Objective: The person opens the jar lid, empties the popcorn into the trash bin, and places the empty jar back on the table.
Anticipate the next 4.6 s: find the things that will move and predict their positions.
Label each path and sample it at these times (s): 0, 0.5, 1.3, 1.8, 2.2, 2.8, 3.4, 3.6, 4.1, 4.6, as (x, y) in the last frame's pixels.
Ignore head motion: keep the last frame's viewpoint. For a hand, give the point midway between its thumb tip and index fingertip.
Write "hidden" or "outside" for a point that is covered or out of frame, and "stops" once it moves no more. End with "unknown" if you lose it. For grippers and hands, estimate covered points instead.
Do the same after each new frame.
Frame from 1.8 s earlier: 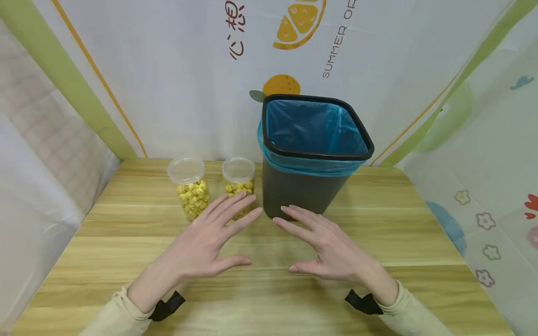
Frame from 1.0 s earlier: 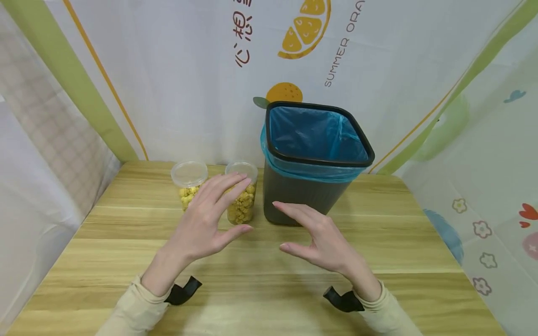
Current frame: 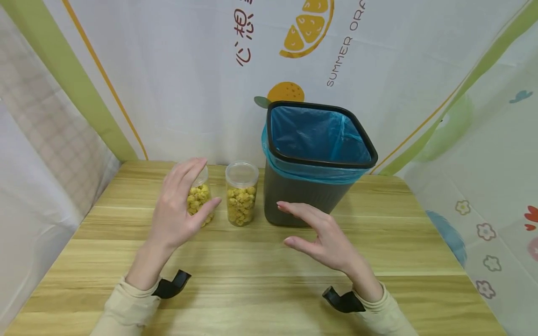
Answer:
clear plastic popcorn jar: (198, 197) (198, 197) (198, 197) (198, 197) (199, 194) (198, 193) (195, 188) (196, 188) (212, 189) (232, 201)
clear plastic jar lid: (197, 174) (197, 174) (197, 174) (197, 174) (193, 172) (193, 170) (192, 159) (197, 158) (217, 161) (245, 177)
left hand: (209, 180) (196, 172) (188, 172) (186, 177) (189, 185) (189, 185) (187, 176) (189, 174) (202, 178) (217, 187)
right hand: (278, 224) (275, 224) (273, 226) (270, 228) (270, 228) (272, 226) (275, 224) (275, 223) (279, 220) (285, 215)

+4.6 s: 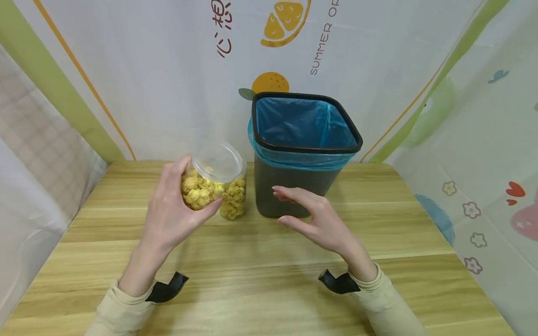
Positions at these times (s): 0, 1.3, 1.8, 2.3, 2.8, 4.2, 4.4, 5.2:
clear plastic popcorn jar: (204, 185) (229, 201) (231, 206) stops
clear plastic jar lid: (218, 161) (268, 192) (277, 201) (278, 203) stops
left hand: (203, 181) (235, 203) (243, 207) (246, 212) stops

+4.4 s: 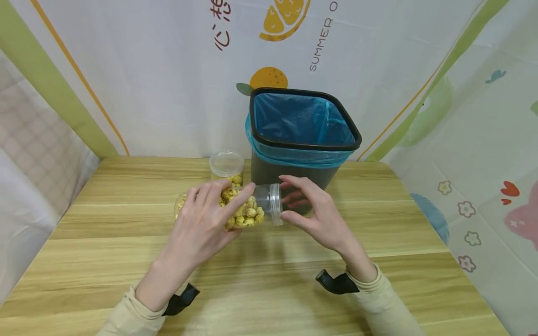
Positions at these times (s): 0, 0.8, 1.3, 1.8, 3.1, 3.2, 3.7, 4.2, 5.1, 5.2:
clear plastic jar lid: (276, 204) (276, 204) (279, 207) (277, 206) (278, 205) (278, 205) (279, 207) (277, 205) (284, 206) (288, 207)
right hand: (274, 197) (277, 200) (276, 199) (274, 207) (276, 202) (275, 197) (276, 200) (275, 205) (281, 209) (284, 208)

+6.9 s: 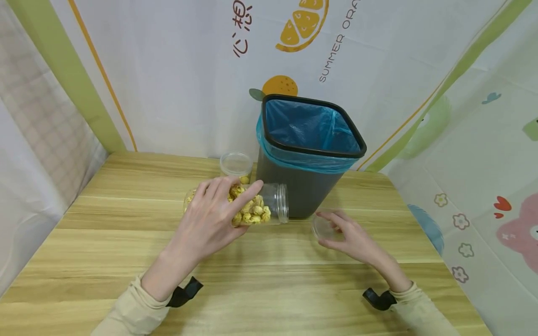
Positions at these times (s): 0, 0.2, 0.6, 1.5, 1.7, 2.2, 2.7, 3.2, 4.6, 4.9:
clear plastic popcorn jar: (236, 203) (236, 204) (235, 204) (236, 203) (235, 204) (235, 204) (236, 203) (236, 203) (241, 200) (245, 194)
left hand: (250, 208) (249, 208) (250, 208) (250, 208) (249, 208) (250, 208) (250, 208) (250, 208) (253, 206) (256, 199)
right hand: (314, 229) (317, 231) (322, 236) (324, 225) (327, 210) (339, 185) (346, 166) (353, 153) (352, 145) (351, 145)

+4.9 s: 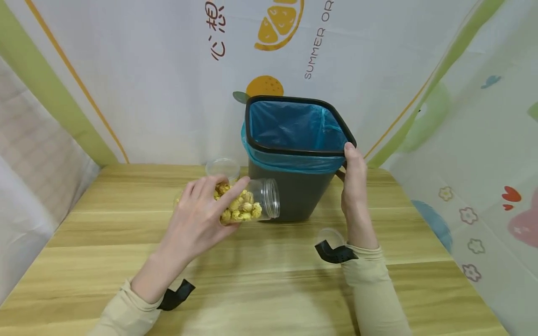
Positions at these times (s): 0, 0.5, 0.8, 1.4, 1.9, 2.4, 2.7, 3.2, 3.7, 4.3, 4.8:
clear plastic popcorn jar: (228, 201) (230, 186) (231, 169) (226, 140) (225, 118) (224, 99) (227, 95) (238, 95) (237, 92) (244, 94) (246, 92)
left hand: (239, 205) (239, 186) (240, 168) (234, 141) (231, 116) (236, 97) (239, 97) (249, 98) (249, 96) (255, 98) (260, 94)

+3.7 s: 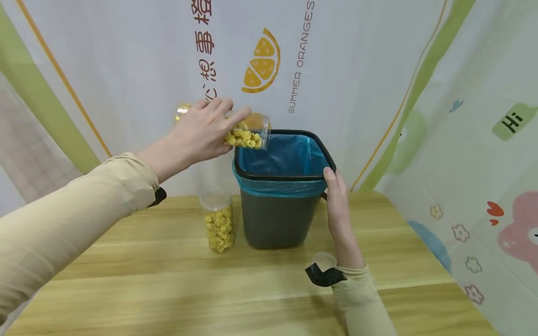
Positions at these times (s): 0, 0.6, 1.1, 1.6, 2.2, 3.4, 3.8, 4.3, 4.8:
clear plastic popcorn jar: (224, 126) (230, 127) (232, 125) (235, 123) (237, 122) (246, 116) (254, 115) (262, 116) (254, 119)
left hand: (234, 129) (239, 130) (243, 126) (247, 124) (250, 125) (254, 128) (258, 126) (266, 130) (262, 127)

